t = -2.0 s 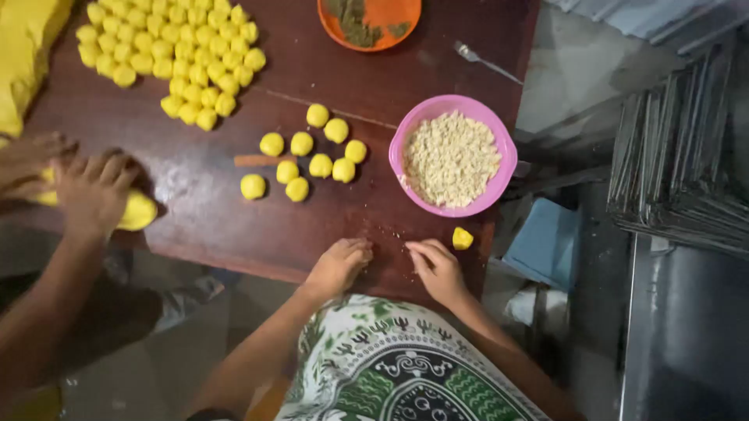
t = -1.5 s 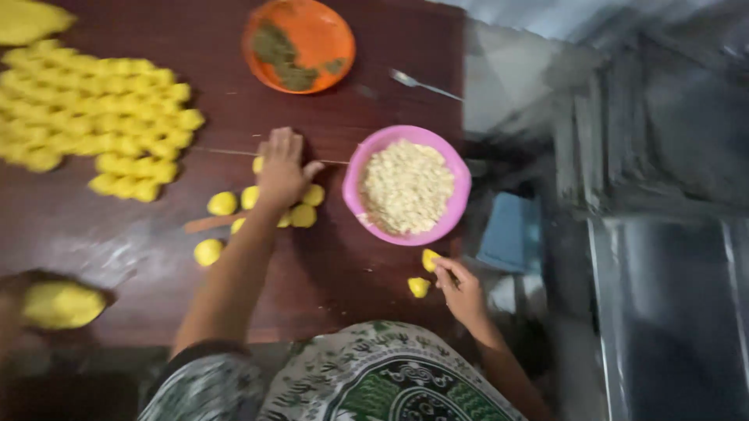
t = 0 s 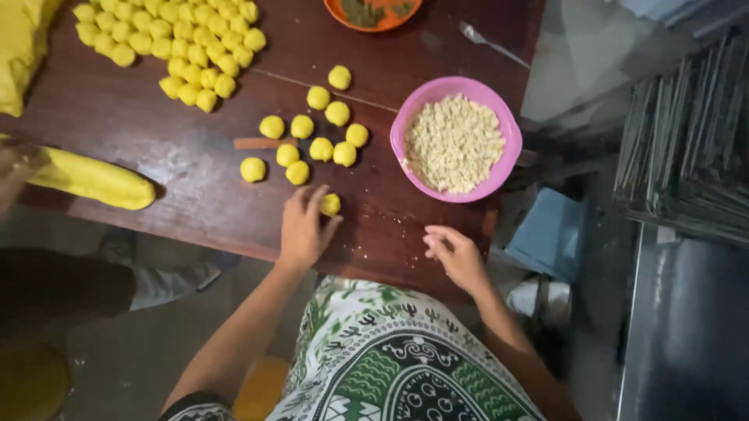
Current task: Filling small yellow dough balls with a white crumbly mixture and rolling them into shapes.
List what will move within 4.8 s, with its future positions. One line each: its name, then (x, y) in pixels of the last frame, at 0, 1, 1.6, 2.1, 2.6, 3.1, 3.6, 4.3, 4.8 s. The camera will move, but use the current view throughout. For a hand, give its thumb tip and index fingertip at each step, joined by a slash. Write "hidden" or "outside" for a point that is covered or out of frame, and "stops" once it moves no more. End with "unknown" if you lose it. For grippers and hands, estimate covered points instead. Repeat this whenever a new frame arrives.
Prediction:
yellow dough ball: (331, 205) (337, 222) (341, 214) (344, 208) (347, 219) (355, 196) (366, 191) (414, 172) (410, 159)
yellow dough ball: hidden (440, 248) (427, 267) stops
left hand: (337, 213)/(326, 184) (378, 174)/(365, 136) (364, 204)/(363, 178) (345, 202)/(342, 191) (351, 214)/(340, 209) (357, 185)/(353, 183) (365, 176)/(366, 175) (396, 180)/(404, 181) (411, 165)/(409, 143)
right hand: (431, 239)/(427, 228) (450, 250)/(446, 240) (454, 221)/(454, 209) (442, 186)/(445, 168) (449, 195)/(443, 182) (451, 186)/(446, 181) (447, 185)/(446, 182) (453, 177)/(453, 157) (427, 170)/(423, 150)

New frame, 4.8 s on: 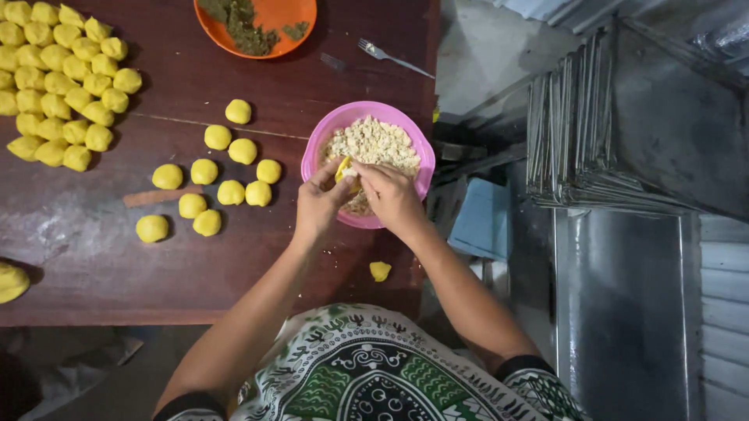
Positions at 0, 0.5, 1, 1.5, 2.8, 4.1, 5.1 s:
yellow dough ball: (345, 172) (346, 174) (346, 178) (351, 184) (339, 205) (340, 213) (316, 234)
left hand: (348, 178)/(342, 157) (346, 179)/(344, 160) (345, 179)/(343, 159) (347, 183)/(348, 166) (331, 207)/(331, 197) (330, 215)/(335, 203) (307, 239)/(310, 225)
right hand: (363, 179)/(356, 161) (375, 177)/(374, 151) (361, 184)/(360, 175) (365, 181)/(357, 167) (345, 202)/(342, 195) (342, 230)/(335, 206) (325, 240)/(320, 212)

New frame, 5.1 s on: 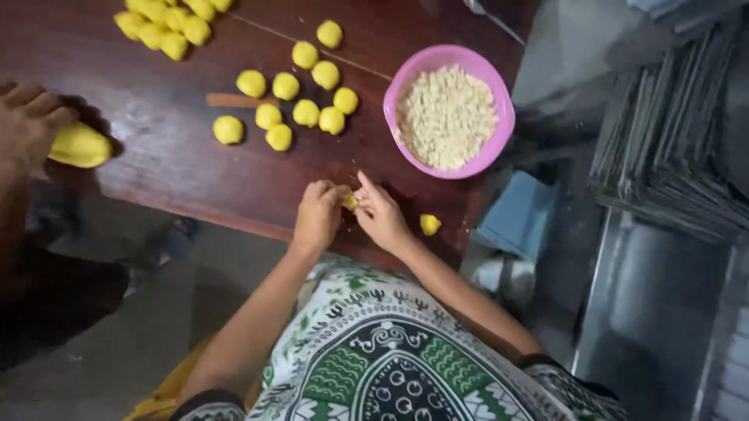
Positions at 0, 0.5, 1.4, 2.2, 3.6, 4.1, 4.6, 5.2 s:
yellow dough ball: (349, 200) (337, 193) (332, 197) (246, 69) stops
yellow dough ball: (429, 223) (429, 223) (429, 223) (435, 223) hidden (320, 186) (351, 184) (327, 188)
left hand: (339, 203)/(346, 189) (336, 207)/(330, 181) (332, 196)/(312, 172) (278, 86)/(253, 48) (356, 168)/(342, 127) (376, 182)/(370, 143) (353, 183)/(348, 148) (324, 187)/(313, 170)
right hand: (357, 207)/(358, 178) (343, 203)/(343, 186) (367, 219)/(363, 203) (425, 231)/(434, 212) (438, 238)/(437, 230) (449, 223)/(446, 214) (444, 222)/(443, 213) (432, 133)/(434, 111)

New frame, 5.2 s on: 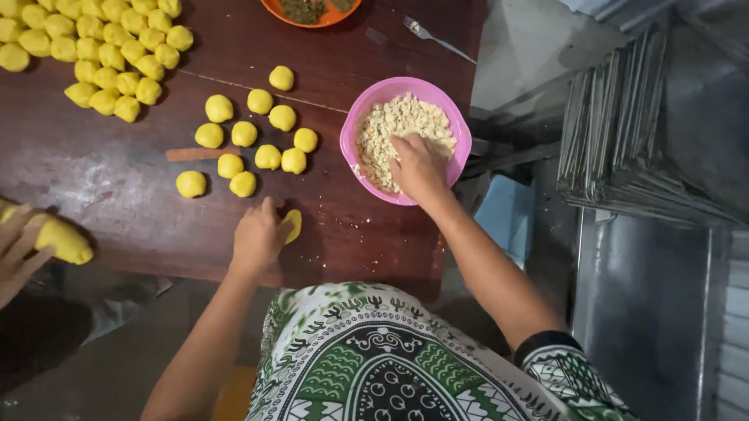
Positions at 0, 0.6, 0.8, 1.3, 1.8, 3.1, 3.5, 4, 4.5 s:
yellow dough ball: (290, 226) (297, 209) (302, 207) (308, 209) (366, 164) (383, 173) (384, 176) (379, 182) (368, 187)
left hand: (291, 223)/(279, 207) (293, 200)/(289, 197) (296, 198)/(295, 185) (299, 203)/(301, 190) (358, 164)/(366, 149) (381, 174)/(380, 151) (377, 172)/(381, 155) (371, 179)/(377, 163) (366, 183)/(371, 174)
right hand: (391, 161)/(391, 140) (371, 159)/(362, 144) (366, 160)/(360, 154) (371, 157)/(367, 152) (376, 173)/(368, 151) (398, 174)/(386, 160) (395, 174)/(395, 167) (388, 179)/(386, 171) (376, 184)/(377, 179)

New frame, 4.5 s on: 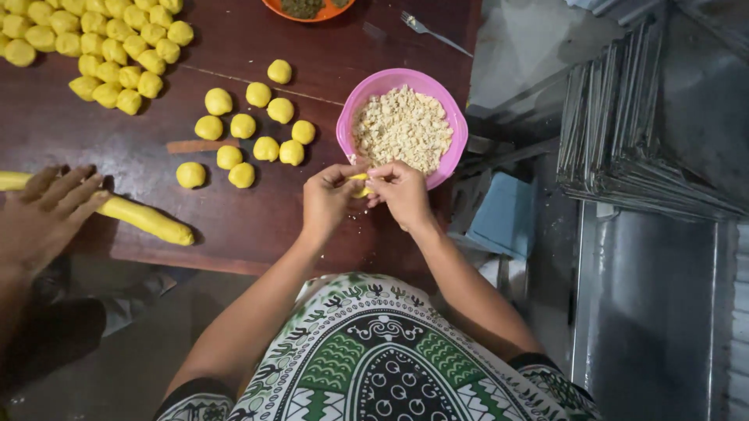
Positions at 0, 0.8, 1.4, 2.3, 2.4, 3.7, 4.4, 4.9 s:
yellow dough ball: (360, 184) (340, 206) (324, 220) (319, 214) (319, 218) hidden (329, 109) (328, 94)
left hand: (359, 179)/(364, 171) (328, 224)/(319, 182) (303, 221)/(307, 205) (305, 225)/(304, 217) (303, 224)/(301, 218) (300, 139)/(306, 124) (320, 127)/(320, 91) (137, 209)/(154, 183)
right hand: (370, 181)/(371, 176) (344, 214)/(339, 193) (321, 226)/(316, 200) (313, 219)/(312, 219) (317, 220)/(314, 213) (384, 234)/(381, 224) (387, 232)/(383, 223) (387, 227)/(382, 218)

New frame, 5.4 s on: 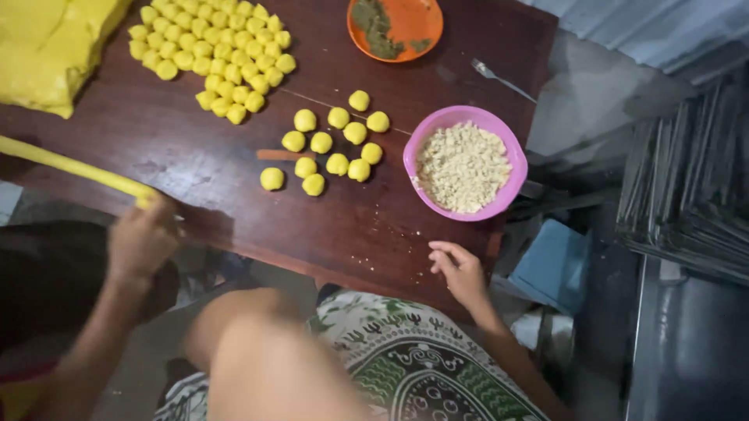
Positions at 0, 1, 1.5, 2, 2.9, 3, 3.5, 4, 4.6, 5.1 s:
yellow dough ball: (272, 179) (272, 179) (272, 179) (272, 179) (272, 179) (272, 179) (288, 179) (382, 203) (390, 240) (396, 272)
yellow dough ball: (305, 167) (305, 167) (305, 167) (305, 167) (305, 167) (305, 167) (305, 167) (350, 172) (353, 236) (273, 401)
yellow dough ball: (314, 184) (314, 184) (314, 184) (314, 184) (314, 184) (314, 184) (314, 184) hidden hidden (377, 270)
yellow dough ball: (359, 170) (359, 170) (359, 170) (359, 170) (359, 170) (359, 170) (359, 170) (359, 170) (417, 189) (375, 254)
left hand: (161, 213)/(168, 212) (333, 224)/(332, 206) (367, 226)/(368, 206) (380, 230)/(384, 211) (350, 221)/(353, 209) (306, 193)/(297, 186) (289, 176)/(281, 166) (355, 179)/(341, 167) (357, 239)/(349, 223) (282, 390)/(270, 386)
right hand: (438, 255)/(432, 246) (420, 240)/(415, 233) (432, 249)/(429, 241) (466, 205)/(470, 190) (483, 202)/(481, 194) (482, 206)/(480, 198) (351, 193)/(352, 181) (381, 203)/(386, 192) (420, 184)/(424, 188) (382, 250)/(374, 251)

